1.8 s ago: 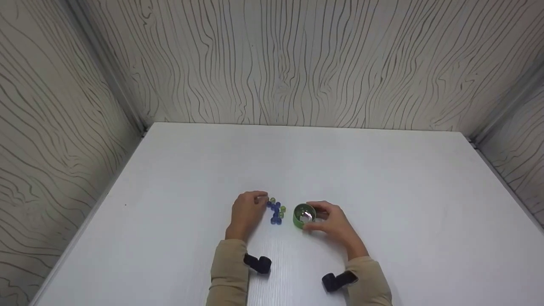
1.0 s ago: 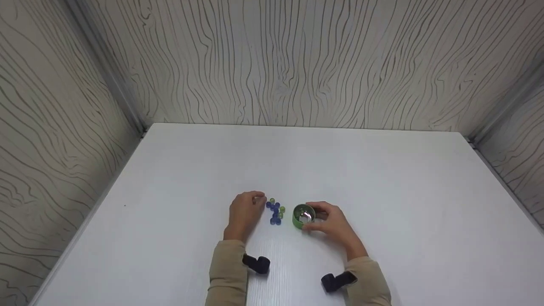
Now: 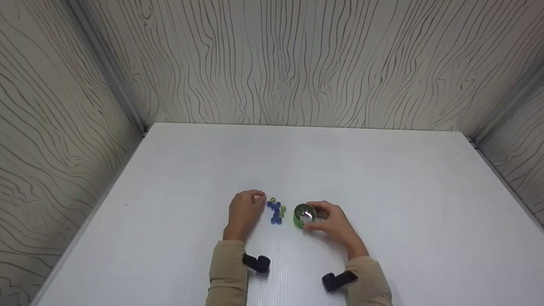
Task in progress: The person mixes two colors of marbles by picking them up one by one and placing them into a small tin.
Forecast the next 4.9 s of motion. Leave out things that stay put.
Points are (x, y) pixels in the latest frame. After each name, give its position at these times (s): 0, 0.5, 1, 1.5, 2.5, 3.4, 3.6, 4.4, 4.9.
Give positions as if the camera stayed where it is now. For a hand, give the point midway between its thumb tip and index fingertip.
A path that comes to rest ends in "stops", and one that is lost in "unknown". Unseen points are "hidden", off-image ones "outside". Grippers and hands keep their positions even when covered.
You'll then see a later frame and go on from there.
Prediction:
green glass marble: (264, 196) (264, 196) (268, 197) (271, 196) (278, 195) (286, 196) (292, 199) (302, 206) (305, 207)
left hand: (272, 203) (272, 204) (274, 205) (276, 203) (284, 203) (292, 205) (298, 208) (308, 213) (311, 215)

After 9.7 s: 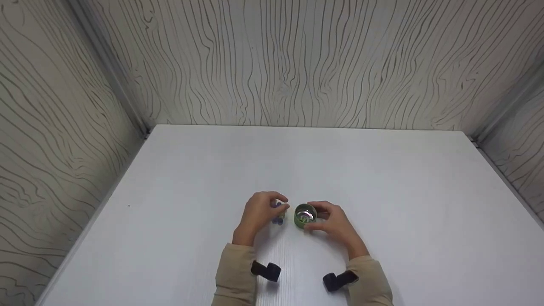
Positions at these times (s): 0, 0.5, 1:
left hand: (295, 212) (286, 208) (282, 207)

